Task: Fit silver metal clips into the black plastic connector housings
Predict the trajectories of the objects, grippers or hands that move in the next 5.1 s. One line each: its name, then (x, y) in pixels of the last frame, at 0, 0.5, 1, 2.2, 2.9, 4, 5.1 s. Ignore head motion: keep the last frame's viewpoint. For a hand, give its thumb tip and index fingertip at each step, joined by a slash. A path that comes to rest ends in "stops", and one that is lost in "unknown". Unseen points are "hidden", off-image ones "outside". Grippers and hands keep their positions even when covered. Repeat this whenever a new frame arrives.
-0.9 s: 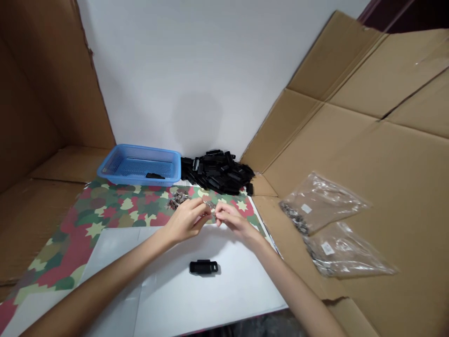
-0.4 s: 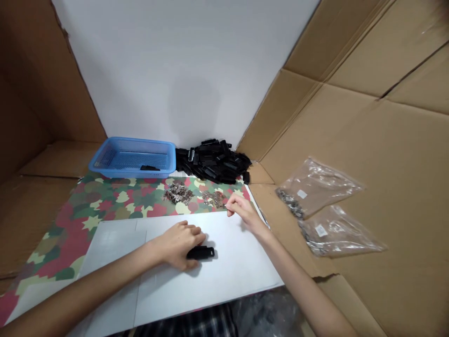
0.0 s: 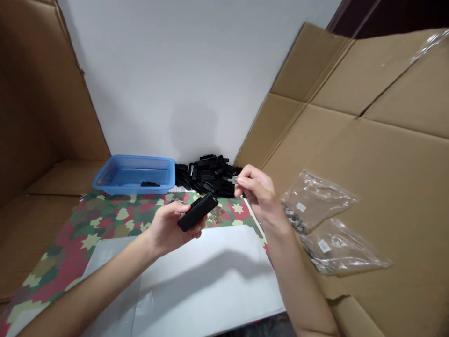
black plastic connector housing: (198, 213) (182, 205) (176, 212) (170, 216) (173, 218) (180, 213) (229, 216)
small silver metal clip: (235, 182) (222, 189) (207, 203) hidden hidden hidden hidden
left hand: (190, 206)/(201, 216) (187, 216)/(182, 203) (178, 217)/(185, 208) (192, 217)/(188, 220) (198, 220)/(186, 221) (196, 210)/(186, 215) (173, 213)/(176, 214)
right hand: (236, 179)/(240, 187) (224, 186)/(230, 195) (211, 199)/(217, 209) (194, 221)/(190, 221) (195, 224)/(192, 225) (195, 210)/(204, 214) (235, 219)/(238, 215)

